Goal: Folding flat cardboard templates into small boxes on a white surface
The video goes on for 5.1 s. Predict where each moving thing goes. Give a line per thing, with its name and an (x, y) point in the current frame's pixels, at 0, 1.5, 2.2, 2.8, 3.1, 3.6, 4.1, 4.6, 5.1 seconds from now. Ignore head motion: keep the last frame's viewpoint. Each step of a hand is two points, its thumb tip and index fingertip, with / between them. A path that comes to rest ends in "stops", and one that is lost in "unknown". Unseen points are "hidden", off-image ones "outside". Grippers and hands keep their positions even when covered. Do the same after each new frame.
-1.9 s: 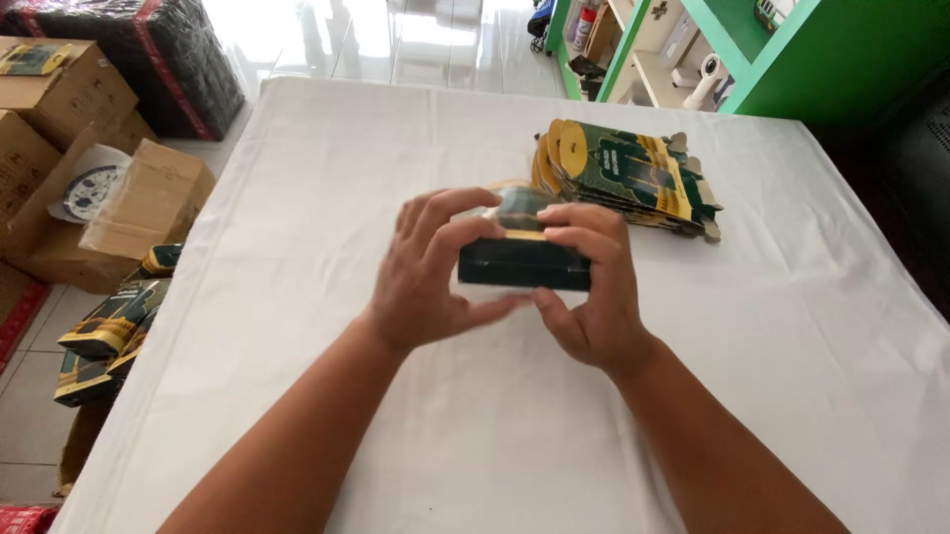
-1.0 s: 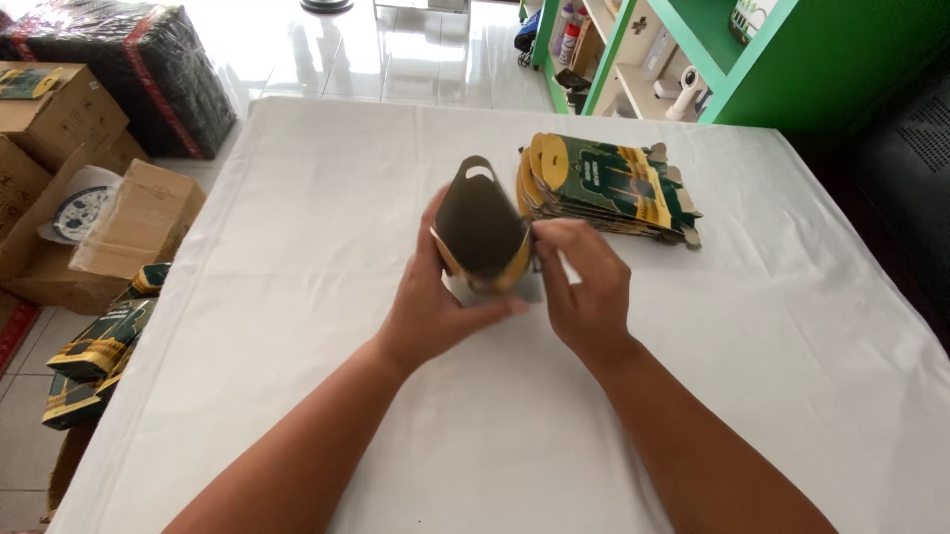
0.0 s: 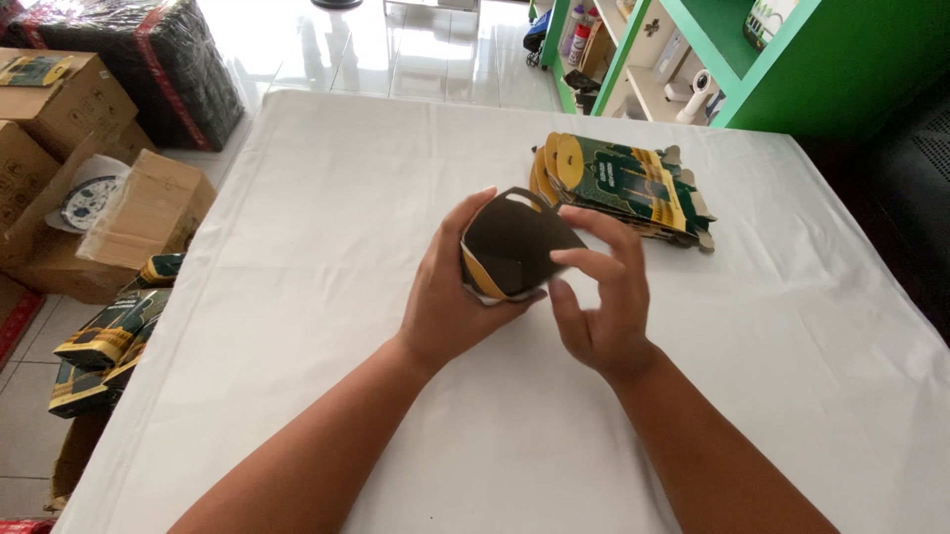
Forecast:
green and yellow cardboard box: (514, 249) (510, 249) (509, 253) (513, 256) (517, 258) (423, 229) (116, 344) (63, 468) (63, 468)
left hand: (544, 297)/(488, 187) (493, 256)/(491, 230) (495, 257)/(469, 258) (511, 255)/(513, 238) (513, 261)/(515, 245) (381, 281)/(363, 244) outside (372, 230)/(363, 195) (486, 271)/(485, 250)
right hand: (560, 277)/(555, 259) (544, 254)/(562, 219) (533, 258)/(559, 250) (511, 256)/(511, 220) (553, 270)/(562, 236) (477, 327)/(477, 293) (492, 320)/(483, 298) (479, 321)/(476, 295) (649, 206)/(652, 195)

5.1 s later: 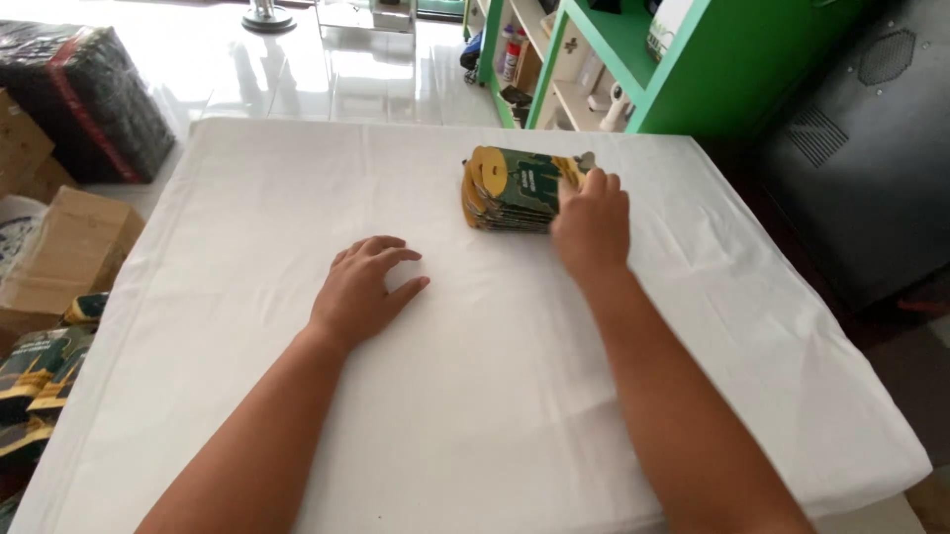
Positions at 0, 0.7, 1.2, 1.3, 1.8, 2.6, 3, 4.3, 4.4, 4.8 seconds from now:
green and yellow cardboard box: (531, 177) (454, 202) (446, 225) (444, 225) (437, 230) (434, 250) (449, 249) (442, 259) (438, 265) (449, 262)
left hand: (421, 281)/(419, 261) (341, 213)/(386, 206) (410, 241)/(415, 219) (411, 244)/(411, 218) (420, 245)/(406, 227) (460, 283)/(407, 209) (467, 296)/(423, 212) (404, 238)/(420, 225) (428, 260)/(438, 236) (455, 304)/(465, 260)
right hand: (565, 209)/(566, 199) (496, 211)/(496, 191) (477, 231)/(468, 212) (476, 234)/(469, 218) (476, 239)/(461, 219) (465, 250)/(533, 184) (454, 259)/(455, 226) (481, 266)/(464, 230) (457, 280)/(467, 229) (428, 313)/(462, 234)

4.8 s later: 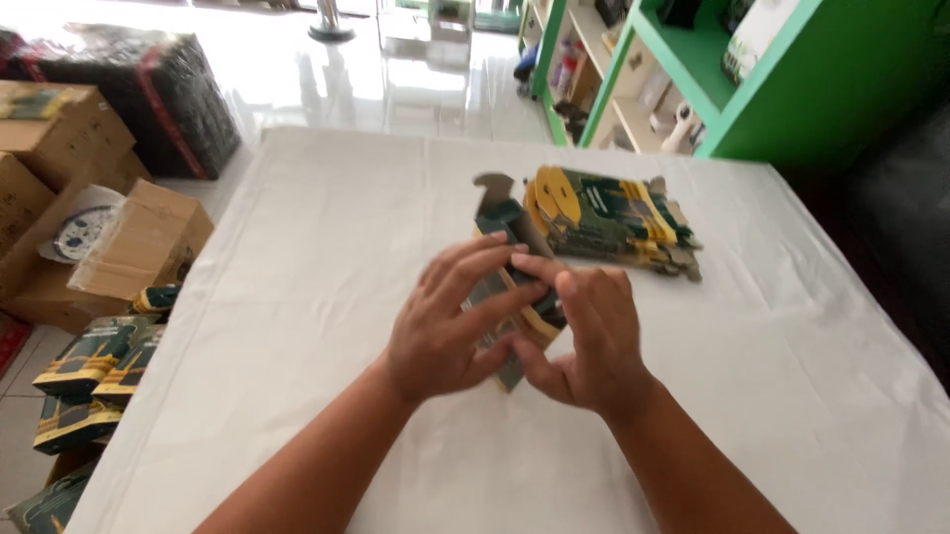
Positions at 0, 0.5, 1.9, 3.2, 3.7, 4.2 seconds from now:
green and yellow cardboard box: (517, 289) (521, 281) (539, 269) (523, 268) (506, 254) (515, 268)
left hand: (526, 340)/(540, 292) (517, 336)/(514, 292) (510, 327)/(493, 290) (514, 322)/(514, 290) (482, 285)/(474, 229) (484, 299)/(490, 237)
right hand: (500, 348)/(552, 271) (516, 331)/(550, 284) (588, 273)/(573, 225) (523, 315)/(522, 297) (640, 334)/(638, 260) (573, 262)/(584, 257)

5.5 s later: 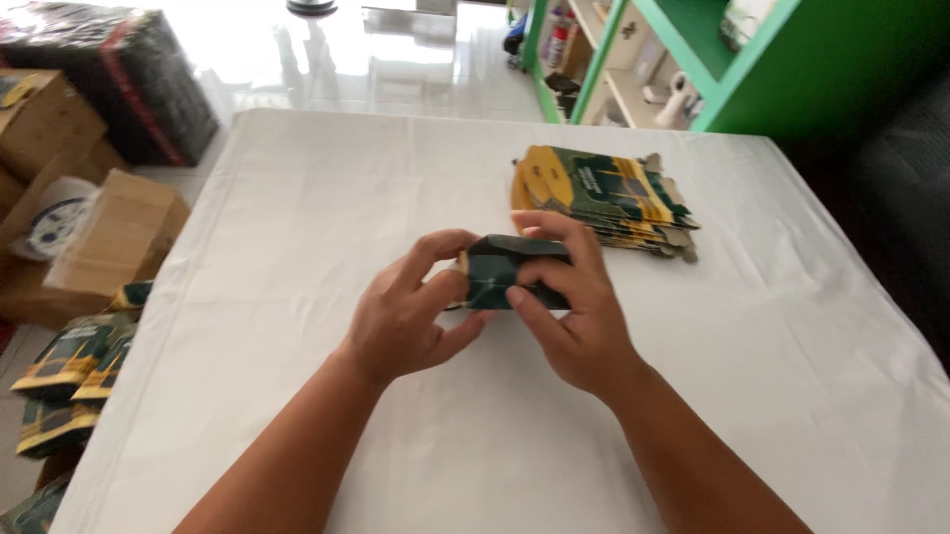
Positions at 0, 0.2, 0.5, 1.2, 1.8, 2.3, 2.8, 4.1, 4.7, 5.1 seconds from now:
green and yellow cardboard box: (509, 274) (510, 276) (503, 276) (494, 278) (486, 276) (473, 268) (493, 246) (503, 290) (494, 289) (502, 287)
left hand: (489, 308)/(462, 299) (497, 313)/(487, 272) (494, 300)/(513, 241) (484, 292)/(500, 267) (499, 312)/(501, 279) (490, 296)/(482, 283) (469, 274)/(454, 231) (520, 359)/(491, 303) (513, 351)/(487, 292) (516, 351)/(485, 295)
right hand: (507, 290)/(521, 297) (507, 293)/(514, 298) (553, 286)/(510, 254) (517, 283)/(518, 249) (511, 281)/(506, 264) (505, 301)/(506, 260) (527, 273)/(540, 233) (528, 318)/(521, 220) (506, 299)/(513, 220) (509, 293)/(518, 216)

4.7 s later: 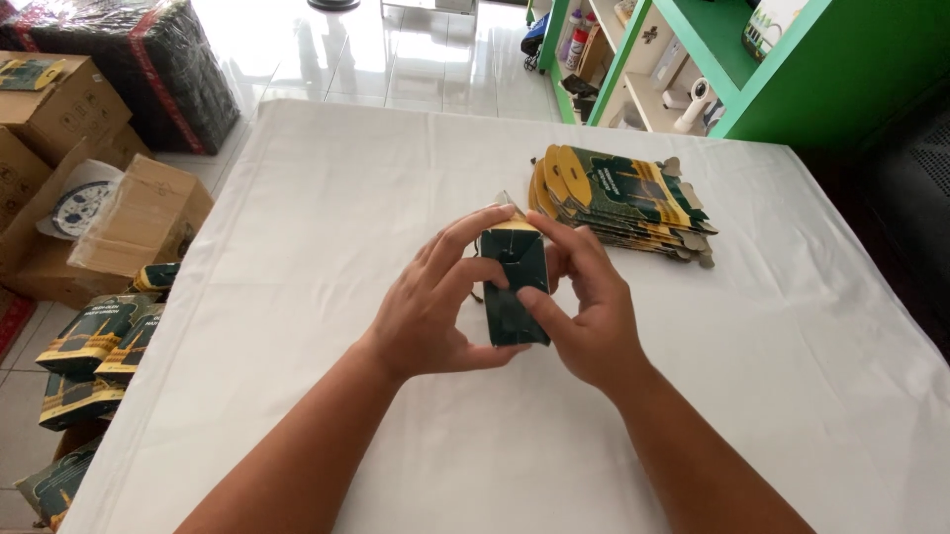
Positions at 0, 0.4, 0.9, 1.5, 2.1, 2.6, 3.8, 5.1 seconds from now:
green and yellow cardboard box: (515, 282) (523, 281) (519, 267) (516, 274) (518, 266) (542, 199) (504, 280) (502, 271)
left hand: (530, 344)/(508, 284) (533, 344)/(507, 287) (545, 343)/(513, 264) (525, 344)/(498, 257) (508, 283)/(500, 226) (501, 257)/(471, 234) (518, 317)/(466, 196) (487, 281)/(474, 251)
right hand: (527, 292)/(536, 215) (530, 286)/(542, 212) (485, 343)/(566, 202) (522, 322)/(550, 251) (524, 311)/(567, 236) (581, 231)/(606, 203) (570, 317)/(529, 262) (544, 279)/(555, 238)

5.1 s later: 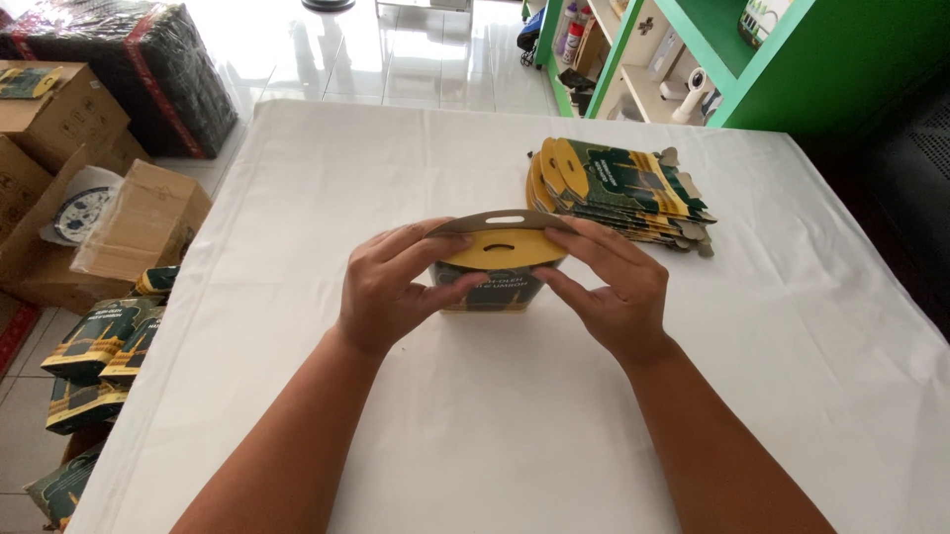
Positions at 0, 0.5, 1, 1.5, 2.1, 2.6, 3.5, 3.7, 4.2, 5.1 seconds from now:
green and yellow cardboard box: (497, 264) (506, 263) (506, 265) (503, 267) (497, 259) (19, 287) hidden hidden hidden hidden
green and yellow cardboard box: (617, 177) (617, 177) (617, 177) (617, 177) (617, 177) (617, 177) (617, 177) (617, 177) (750, 173) (553, 224)
left hand: (482, 274)/(468, 244) (493, 274)/(443, 190) (508, 270)/(491, 240) (499, 260)/(500, 240) (490, 293)/(465, 254) outside (500, 279)/(497, 248) (495, 277)/(494, 252) (497, 274)/(492, 244) (517, 254)/(500, 223)
right hand: (540, 271)/(549, 229) (538, 271)/(569, 211) (519, 274)/(550, 259) (527, 266)/(528, 227) (548, 269)/(604, 190) (482, 345)/(466, 289) (531, 268)/(529, 260) (621, 213)/(629, 161) (717, 176)/(706, 164) (566, 242)/(565, 203)

